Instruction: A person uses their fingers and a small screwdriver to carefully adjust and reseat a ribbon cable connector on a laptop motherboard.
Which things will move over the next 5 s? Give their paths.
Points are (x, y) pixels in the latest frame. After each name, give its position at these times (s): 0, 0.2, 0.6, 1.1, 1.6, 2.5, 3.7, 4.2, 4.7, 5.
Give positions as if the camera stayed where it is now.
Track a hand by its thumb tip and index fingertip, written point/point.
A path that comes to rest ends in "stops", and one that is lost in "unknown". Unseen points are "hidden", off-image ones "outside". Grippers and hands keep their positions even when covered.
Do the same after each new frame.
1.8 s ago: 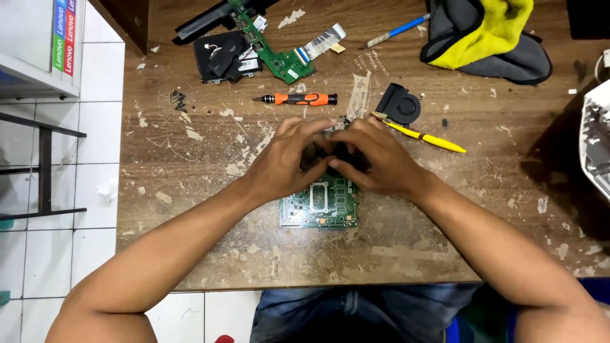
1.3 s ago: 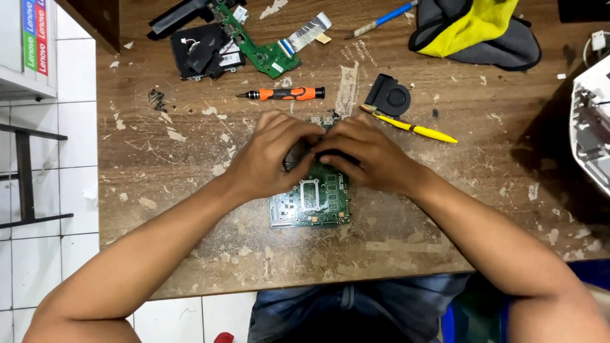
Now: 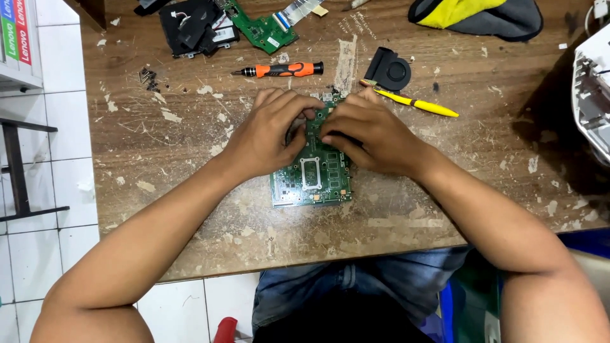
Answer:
right hand: (323, 138)/(322, 137) (316, 146)/(309, 145) (324, 141)/(319, 139) (322, 143)/(318, 141) (331, 127)/(327, 127) (330, 127)/(324, 126) (319, 143)/(312, 140) (321, 138)/(315, 134) (317, 143)/(309, 138) (316, 145)/(308, 141)

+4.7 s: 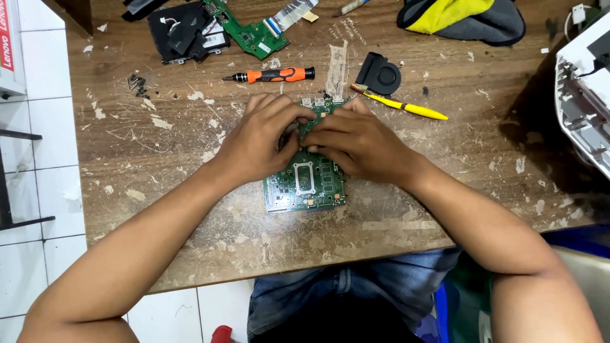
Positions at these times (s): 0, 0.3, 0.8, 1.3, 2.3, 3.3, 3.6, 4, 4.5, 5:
left hand: (295, 135)/(311, 121) (294, 135)/(311, 121) (293, 134)/(311, 121) (290, 134)/(310, 124) (301, 134)/(310, 126) (297, 135)/(314, 107) (300, 135)/(314, 108) (299, 137)/(313, 112) stops
right hand: (310, 148)/(302, 143) (310, 150)/(301, 146) (316, 145)/(309, 144) (334, 127)/(332, 128) (334, 123)/(327, 123) (318, 132)/(311, 130) stops

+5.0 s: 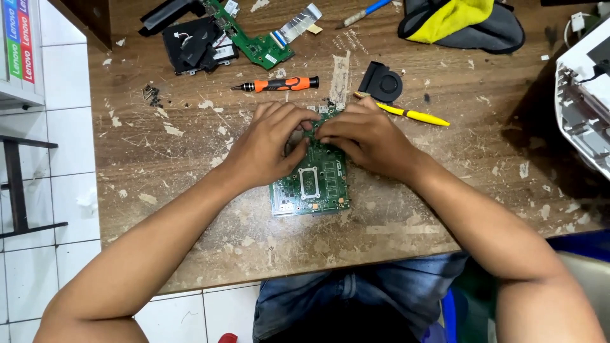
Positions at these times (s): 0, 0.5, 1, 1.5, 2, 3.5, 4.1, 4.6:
left hand: (304, 142)/(318, 121) (305, 142)/(318, 123) (305, 141)/(317, 124) (304, 141)/(316, 126) (305, 141)/(315, 127) (314, 125)/(307, 128) (313, 119)/(304, 127) (315, 120)/(307, 125)
right hand: (324, 138)/(313, 136) (330, 126)/(321, 123) (333, 126)/(326, 124) (336, 127)/(326, 125) (335, 128)/(326, 127) (330, 132)/(326, 128) (330, 133)/(326, 132) (330, 127)/(325, 126)

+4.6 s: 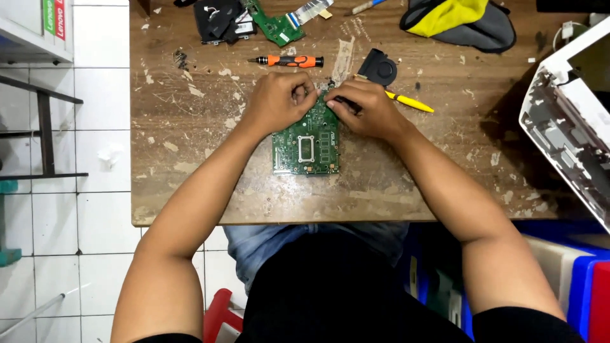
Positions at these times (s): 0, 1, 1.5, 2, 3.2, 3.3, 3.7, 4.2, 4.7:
green ASUS laptop motherboard: (310, 139) (310, 139) (310, 139) (310, 139) (327, 143) (327, 142) (308, 143) stops
small black hand tool: (348, 103) (333, 123) (331, 124) hidden (342, 83) (343, 79) (342, 85) (344, 88) hidden
left hand: (317, 95)/(309, 100) (317, 97)/(311, 99) (307, 76)/(302, 88) (284, 58)/(298, 79) (308, 121)/(321, 79) (309, 116)/(321, 84) (307, 109)/(317, 99) stops
right hand: (327, 102)/(324, 101) (314, 123)/(309, 121) (313, 126)/(309, 120) (293, 133)/(288, 122) (331, 78)/(321, 79) (336, 74)/(325, 76) (327, 84)/(324, 84) (333, 86)/(329, 87) (319, 95)/(316, 95)

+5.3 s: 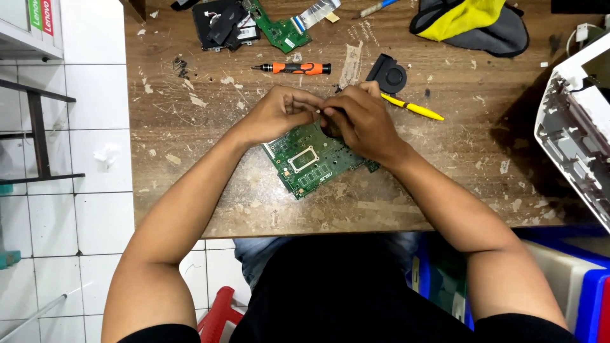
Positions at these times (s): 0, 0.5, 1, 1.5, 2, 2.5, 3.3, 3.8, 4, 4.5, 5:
left hand: (319, 121)/(329, 108) (309, 117)/(326, 100) stops
right hand: (328, 109)/(324, 107) (323, 113)/(319, 111) (328, 108)/(323, 107) (325, 113)/(320, 110) (319, 117)/(315, 112) (319, 112)/(322, 112) (316, 120)/(314, 119) (316, 120)/(313, 118) (317, 120)/(318, 119) (323, 110)/(324, 111) (321, 115)/(321, 116)

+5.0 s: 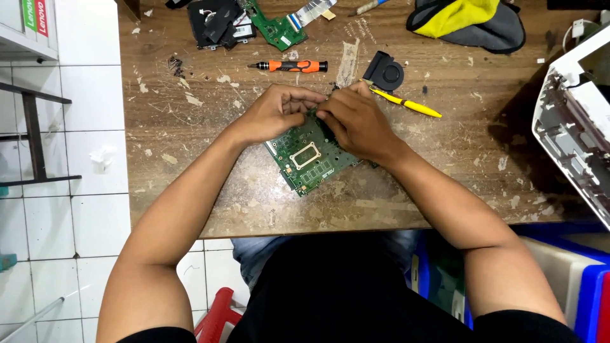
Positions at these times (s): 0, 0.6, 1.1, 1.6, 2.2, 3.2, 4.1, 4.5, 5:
green ASUS laptop motherboard: (318, 150) (317, 149) (318, 150) (318, 149) (318, 149) (320, 146) (320, 133) (323, 135) (323, 139)
left hand: (304, 119)/(324, 100) (303, 117)/(324, 99) (304, 119)/(324, 100) (303, 119)/(323, 98) (305, 119)/(324, 99) (306, 116)/(326, 87) (303, 109)/(317, 73) (311, 114)/(326, 78) (312, 112)/(324, 83)
right hand: (318, 113)/(318, 114) (311, 128)/(313, 127) (316, 119)/(318, 120) (319, 115)/(325, 117) (316, 128)/(320, 129) (324, 115)/(321, 117) (342, 89)/(338, 98) (327, 106)/(323, 108) (323, 115)/(323, 114)

